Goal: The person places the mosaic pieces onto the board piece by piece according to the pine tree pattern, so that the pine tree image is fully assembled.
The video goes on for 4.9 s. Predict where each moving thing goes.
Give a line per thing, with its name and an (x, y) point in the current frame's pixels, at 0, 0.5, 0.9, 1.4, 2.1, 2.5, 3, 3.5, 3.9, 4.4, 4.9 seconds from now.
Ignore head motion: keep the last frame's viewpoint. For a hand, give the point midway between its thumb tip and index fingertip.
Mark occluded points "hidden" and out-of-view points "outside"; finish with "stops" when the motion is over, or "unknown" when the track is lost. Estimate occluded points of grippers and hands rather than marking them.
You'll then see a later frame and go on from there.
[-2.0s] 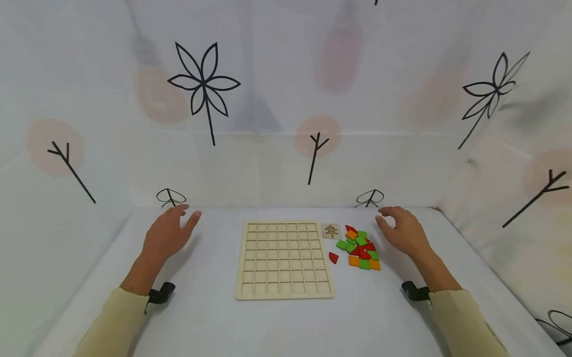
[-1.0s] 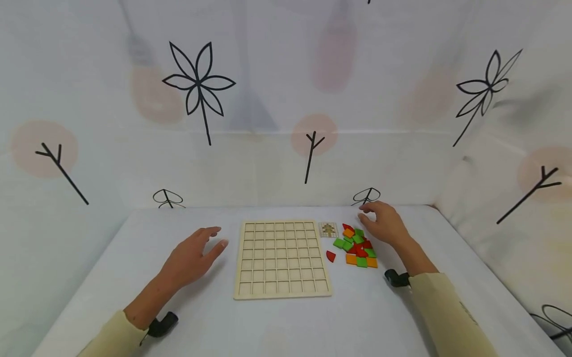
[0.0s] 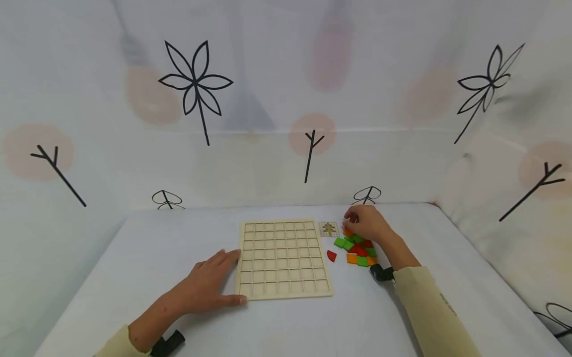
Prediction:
red triangle mosaic piece: (346, 226) hidden hidden hidden (346, 227) (346, 227) (347, 226) (344, 220) (334, 219) (321, 214) (301, 213)
right hand: (352, 223) (351, 227) (353, 226) (352, 229) (355, 232) (354, 233) (353, 230) (348, 224) (338, 223) (324, 219) (304, 217)

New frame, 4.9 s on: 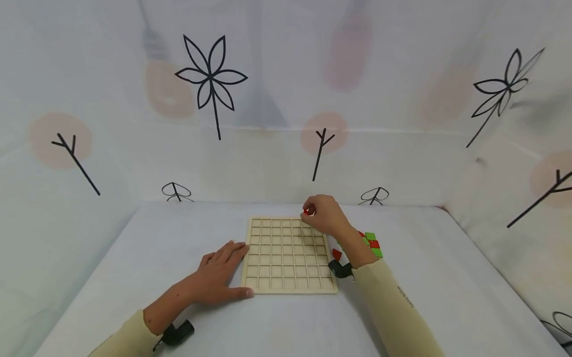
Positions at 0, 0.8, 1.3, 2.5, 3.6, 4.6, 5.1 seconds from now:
red triangle mosaic piece: (308, 211) (292, 212) (289, 218) (288, 222) stops
right hand: (311, 215) (294, 215) (292, 221) (292, 223) (294, 223) (307, 219) (322, 224)

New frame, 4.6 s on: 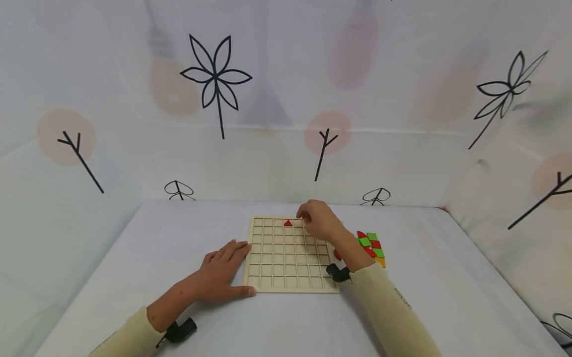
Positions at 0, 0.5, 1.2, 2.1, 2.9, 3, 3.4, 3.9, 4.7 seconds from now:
red quarter-circle mosaic piece: (361, 234) (361, 234) (361, 234) (361, 234) (361, 233) (361, 233) (359, 232) (352, 228) (326, 224)
right hand: (310, 219) (324, 224) (350, 223) (366, 233) (366, 238) (366, 238) (365, 237) (357, 233) (333, 229)

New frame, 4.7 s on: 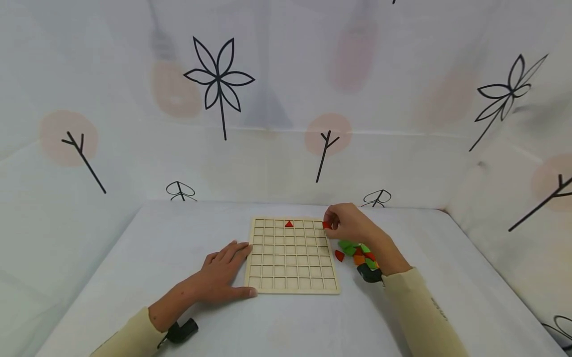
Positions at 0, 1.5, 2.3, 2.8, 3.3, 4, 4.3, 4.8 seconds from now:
red quarter-circle mosaic piece: (327, 225) (300, 228) (290, 231) (293, 228) (298, 229) stops
right hand: (334, 230) (307, 232) (299, 231) (298, 234) (304, 232) stops

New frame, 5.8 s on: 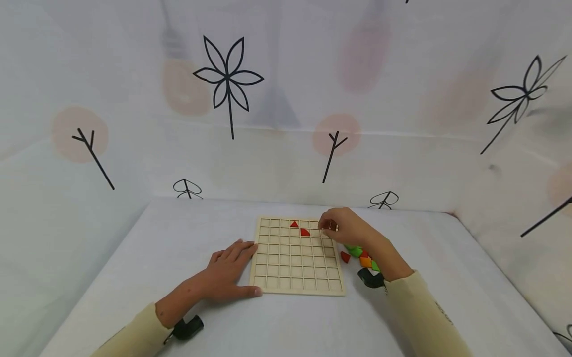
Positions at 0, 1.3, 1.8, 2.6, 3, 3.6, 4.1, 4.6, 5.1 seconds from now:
red quarter-circle mosaic piece: (345, 258) (345, 258) (345, 258) (344, 256) (344, 255) (344, 253) (370, 260) (398, 268) (427, 276)
right hand: (330, 233) (353, 254) (353, 259) (354, 259) (354, 259) (354, 257) (353, 251) (377, 237) (404, 246)

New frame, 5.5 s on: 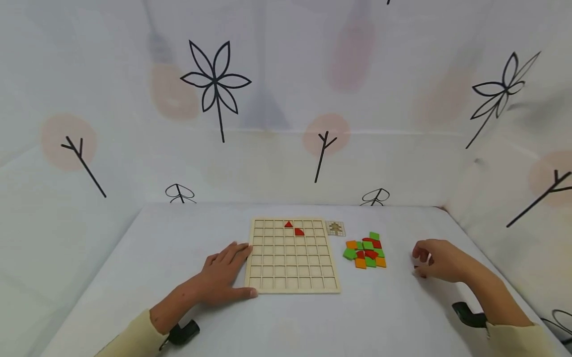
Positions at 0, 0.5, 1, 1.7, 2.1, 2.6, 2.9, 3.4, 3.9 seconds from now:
red quarter-circle mosaic piece: (419, 268) (418, 266) (408, 255) (357, 235) (328, 233) (300, 223) (284, 228) (279, 232) (279, 233)
right hand: (423, 266) (425, 272) (410, 262) (364, 238) (335, 233) (308, 223) (293, 226) (288, 229) (288, 230)

